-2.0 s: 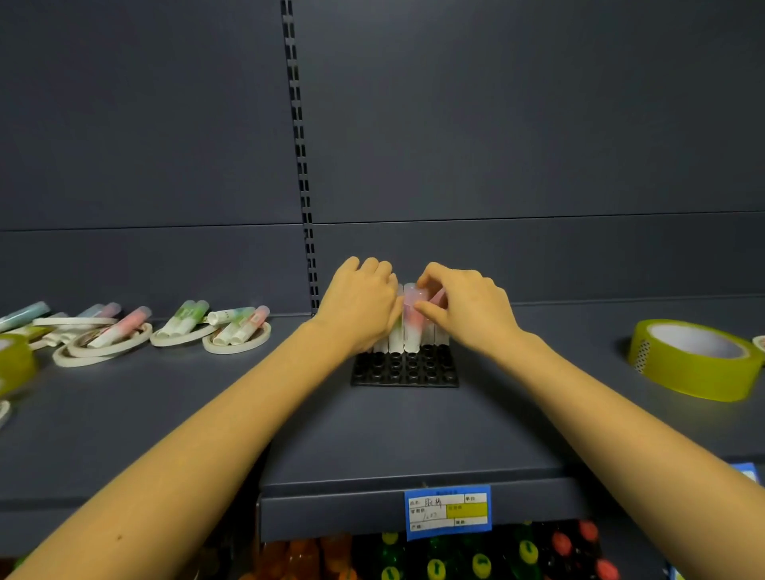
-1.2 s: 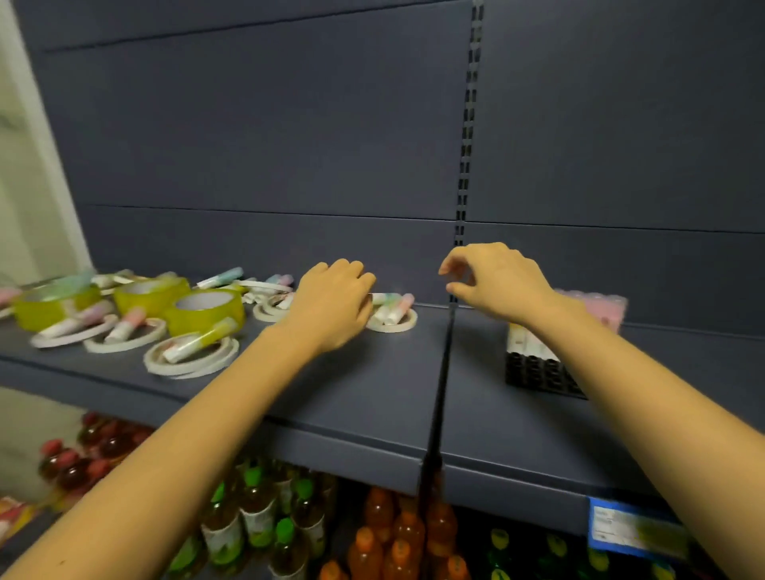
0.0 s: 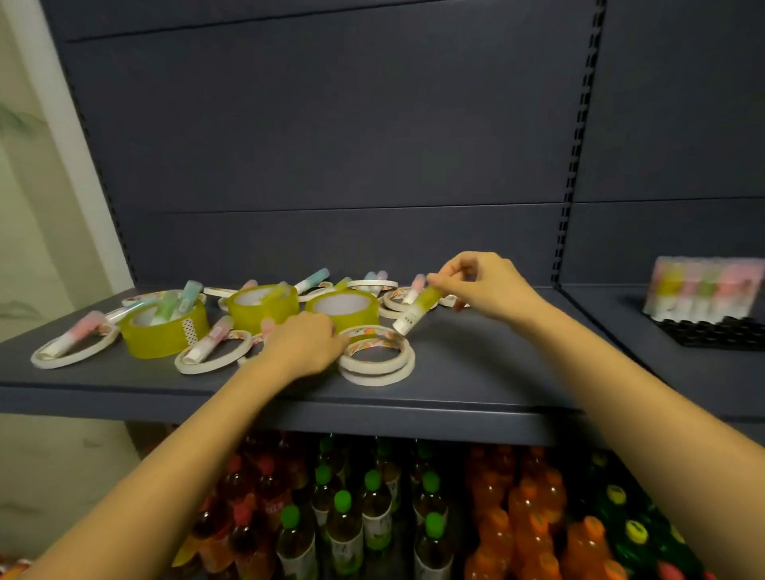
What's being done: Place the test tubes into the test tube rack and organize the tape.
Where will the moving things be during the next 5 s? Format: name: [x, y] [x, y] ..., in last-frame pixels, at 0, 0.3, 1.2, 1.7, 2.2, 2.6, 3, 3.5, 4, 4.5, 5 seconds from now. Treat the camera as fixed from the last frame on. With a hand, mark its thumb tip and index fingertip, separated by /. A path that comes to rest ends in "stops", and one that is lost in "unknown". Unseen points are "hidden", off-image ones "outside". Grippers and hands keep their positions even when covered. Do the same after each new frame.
yellow test tube: [417, 310] [528, 296] outside [745, 294] stops
thin white tape roll: [373, 349] [439, 312] [710, 322] [707, 289] outside outside outside outside stops
left hand: [346, 327]/[327, 348] [406, 291]/[392, 317] [685, 299]/[664, 325] [677, 267]/[660, 290] outside outside outside outside outside [642, 410]/[587, 398] [523, 340]/[492, 336]
right hand: [425, 275]/[437, 282] [543, 262]/[549, 266] outside [752, 254]/[743, 261] outside outside outside outside outside [669, 367]/[633, 345] [570, 318]/[555, 309]

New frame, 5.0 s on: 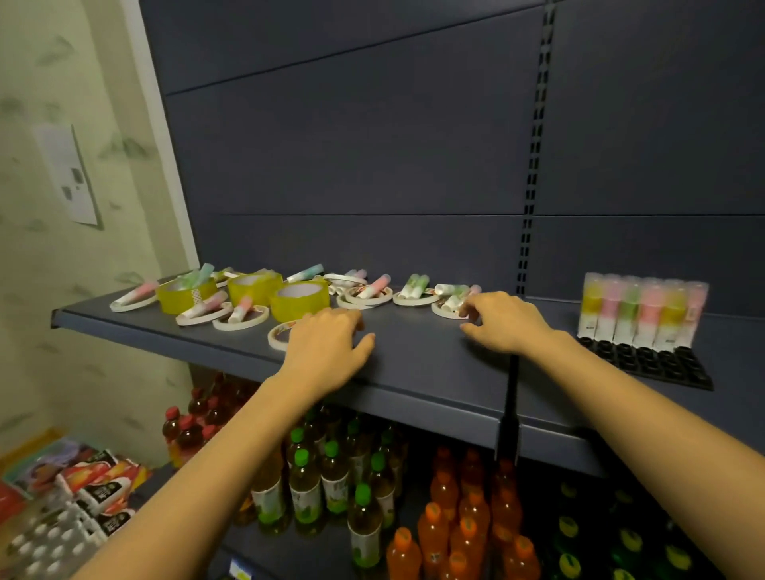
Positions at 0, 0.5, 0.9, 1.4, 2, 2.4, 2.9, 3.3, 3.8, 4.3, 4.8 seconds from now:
pink test tube: [470, 299] [470, 299] [472, 289] [476, 272] [509, 263] [619, 273] [700, 317] [695, 317] hidden hidden hidden
light blue test tube: [449, 289] [449, 289] [449, 289] [450, 294] [458, 261] [552, 276] [603, 300] [582, 303] [584, 312] stops
left hand: [376, 325]/[361, 320] [409, 276]/[398, 279] [427, 266]/[419, 271] [466, 281]/[447, 284] [467, 240]/[455, 253] [554, 254]/[551, 253] [609, 292]/[607, 277] [588, 289]/[582, 279] [589, 293]/[580, 282] [598, 297]/[597, 278] [458, 267]/[463, 267]
right hand: [462, 319]/[461, 311] [461, 282]/[482, 294] [475, 266]/[478, 275] [478, 245]/[487, 251] [513, 236]/[523, 238] [625, 242]/[629, 236] [704, 294]/[718, 281] [686, 281]/[704, 291] [655, 279]/[661, 255] [607, 267]/[614, 243] [504, 256]/[505, 249]

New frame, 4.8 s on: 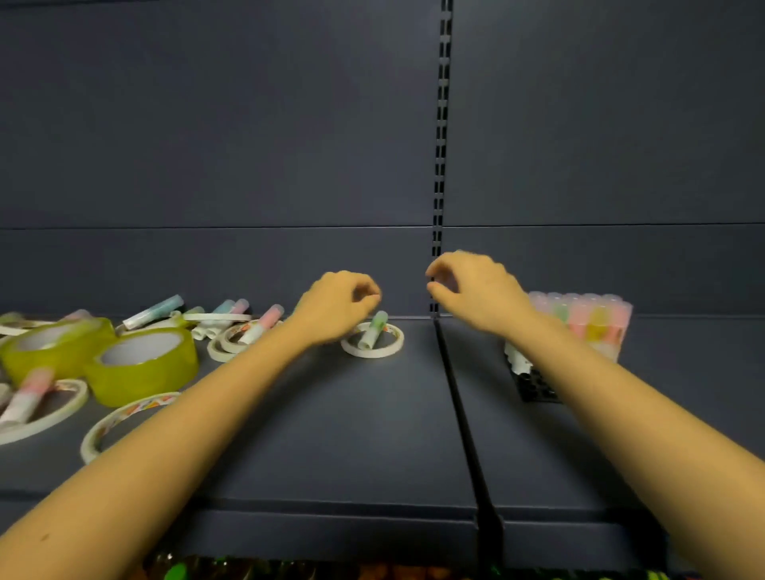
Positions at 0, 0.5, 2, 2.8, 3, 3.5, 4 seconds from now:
green test tube: [373, 330] [373, 336] [589, 316] [577, 337] [572, 337] [562, 339] [562, 339]
green test tube: [309, 318] [309, 318] [508, 305] [556, 339] [550, 340] [543, 338] [543, 338]
left hand: [375, 297]/[380, 296] [297, 295]/[293, 299] [517, 285]/[507, 269] [572, 326]/[553, 309] [564, 324]/[547, 304] [525, 313]/[526, 288] [359, 320]/[353, 320]
right hand: [430, 282]/[427, 271] [357, 318]/[385, 296] [584, 294]/[592, 275] [585, 321]/[586, 300] [577, 320]/[581, 297] [576, 302]/[563, 297] [458, 292]/[452, 285]

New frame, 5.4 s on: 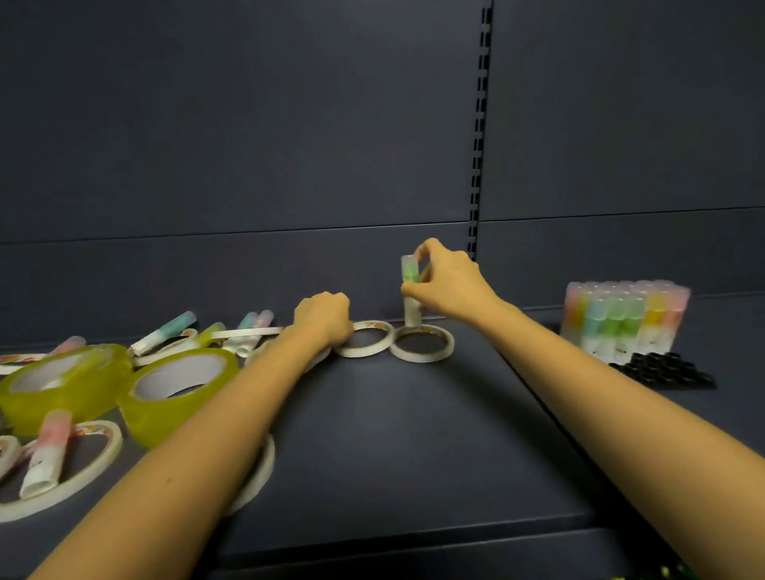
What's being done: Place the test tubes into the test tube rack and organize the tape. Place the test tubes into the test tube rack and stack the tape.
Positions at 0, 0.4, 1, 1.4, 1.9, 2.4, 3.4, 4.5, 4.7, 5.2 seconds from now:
green test tube: [411, 291] [509, 285] [670, 304] [643, 324] [641, 324] [641, 324] [641, 324] [641, 324] [641, 324] hidden
thin white tape roll: [363, 338] [369, 329] [523, 339] [596, 376] [688, 367] outside outside stops
left hand: [345, 318]/[339, 317] [354, 310]/[345, 311] [489, 317]/[490, 322] [555, 356]/[550, 360] [639, 345]/[633, 348] outside outside outside outside [242, 408]/[213, 395]
right hand: [403, 283]/[412, 262] [501, 270]/[507, 246] [674, 293]/[677, 262] [657, 314]/[655, 291] [698, 300]/[668, 273] outside outside [586, 466]/[536, 437] [474, 455]/[436, 430] [319, 323]/[333, 323]

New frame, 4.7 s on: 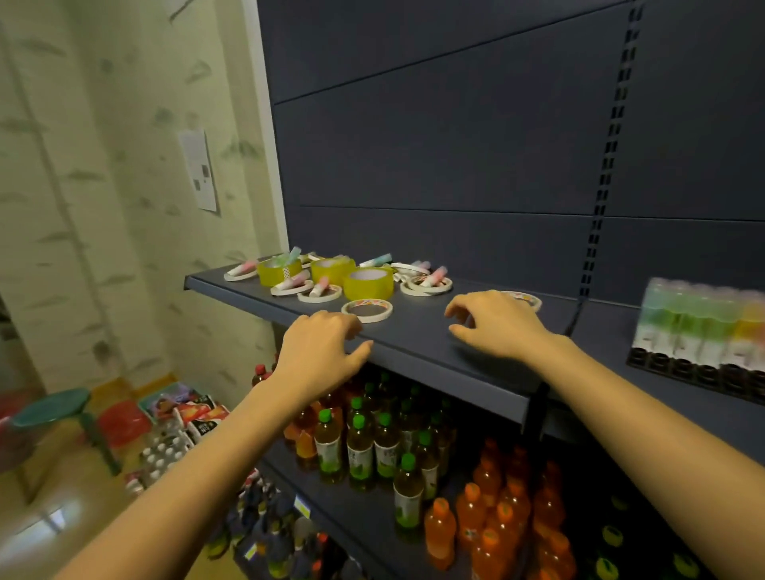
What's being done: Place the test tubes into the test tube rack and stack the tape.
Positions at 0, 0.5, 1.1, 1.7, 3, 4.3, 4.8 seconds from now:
pink test tube: [434, 279] [434, 279] [432, 273] [433, 260] [663, 299] outside hidden
light blue test tube: [410, 268] [410, 268] [410, 268] [408, 270] [574, 277] [747, 334] [733, 333]
left hand: [377, 334]/[364, 324] [372, 277]/[367, 272] [395, 248]/[393, 248] [417, 260]/[415, 264] [581, 263]/[583, 247] [759, 307]/outside [520, 269]/[523, 271]
right hand: [449, 320]/[442, 310] [438, 266]/[451, 271] [430, 253]/[437, 263] [436, 239]/[445, 249] [682, 271]/[694, 278] outside [592, 278]/[602, 273]

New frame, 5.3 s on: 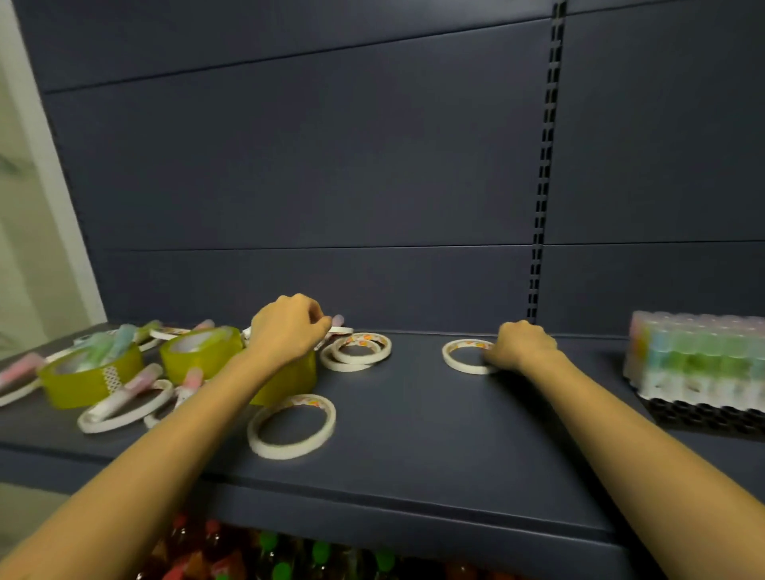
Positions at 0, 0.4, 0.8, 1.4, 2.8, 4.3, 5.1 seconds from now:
thin white tape roll: [471, 355] [459, 351] [473, 349] [735, 411] outside hidden hidden
thin white tape roll: [360, 348] [362, 348] [369, 343] [591, 380] outside hidden hidden
left hand: [334, 310]/[318, 322] [348, 336]/[335, 330] [354, 334]/[337, 343] [548, 364]/[536, 389] outside outside [319, 483]/[285, 510]
right hand: [487, 350]/[502, 352] [475, 335]/[490, 342] [490, 332]/[502, 334] outside outside outside [465, 422]/[444, 400]

